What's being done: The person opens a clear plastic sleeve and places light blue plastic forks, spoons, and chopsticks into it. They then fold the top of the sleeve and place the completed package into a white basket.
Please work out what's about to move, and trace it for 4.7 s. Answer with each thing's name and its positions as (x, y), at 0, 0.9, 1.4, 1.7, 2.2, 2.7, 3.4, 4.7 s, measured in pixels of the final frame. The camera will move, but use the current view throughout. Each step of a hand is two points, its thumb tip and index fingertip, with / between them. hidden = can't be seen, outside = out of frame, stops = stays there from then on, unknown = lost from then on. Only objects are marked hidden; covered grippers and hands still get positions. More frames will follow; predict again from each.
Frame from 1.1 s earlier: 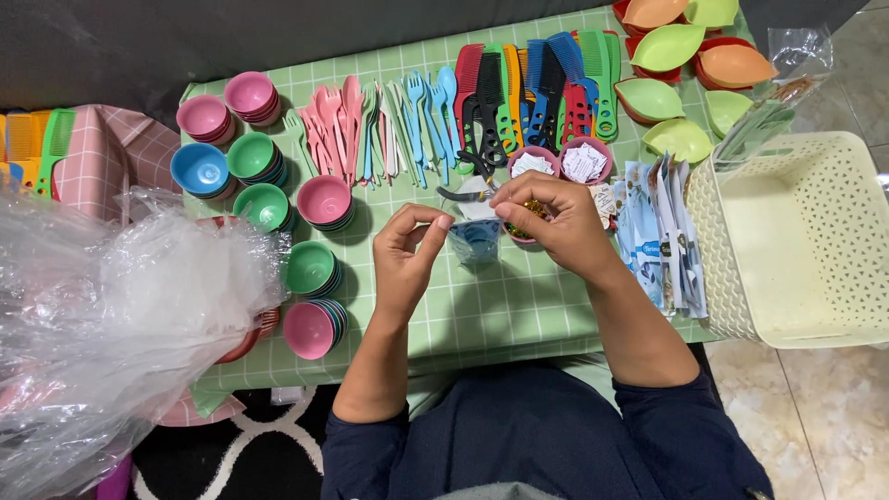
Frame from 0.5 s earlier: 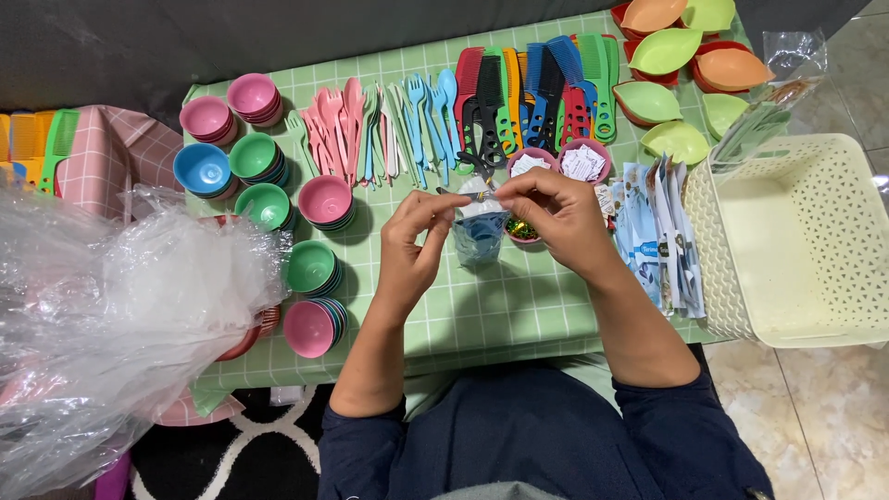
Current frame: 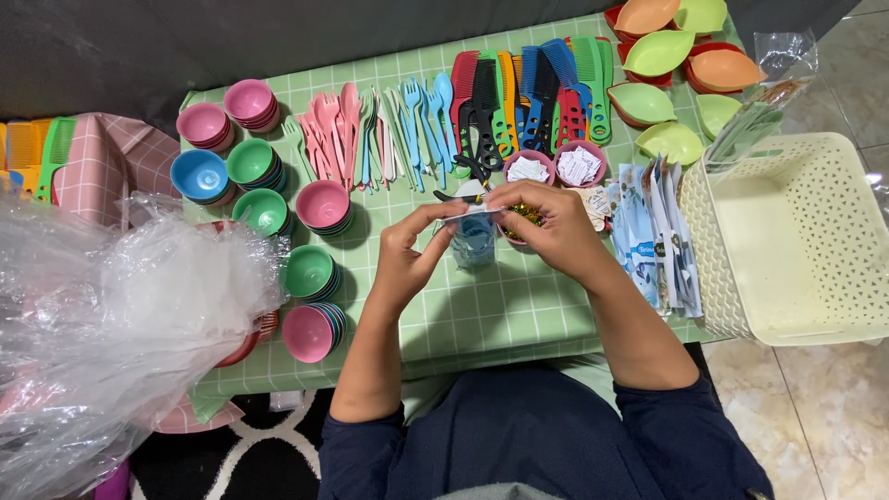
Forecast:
clear sleeve of light blue cutlery: (474, 233) (475, 232) (576, 253) (666, 207) (768, 155) (757, 140) (756, 136) (825, 163)
left hand: (456, 224)/(465, 210) (449, 224)/(457, 212) (469, 244)/(481, 240) (455, 238)/(468, 238) (450, 229)/(463, 228) stops
right hand: (494, 214)/(487, 210) (501, 211)/(492, 208) (641, 227)/(629, 224) unknown

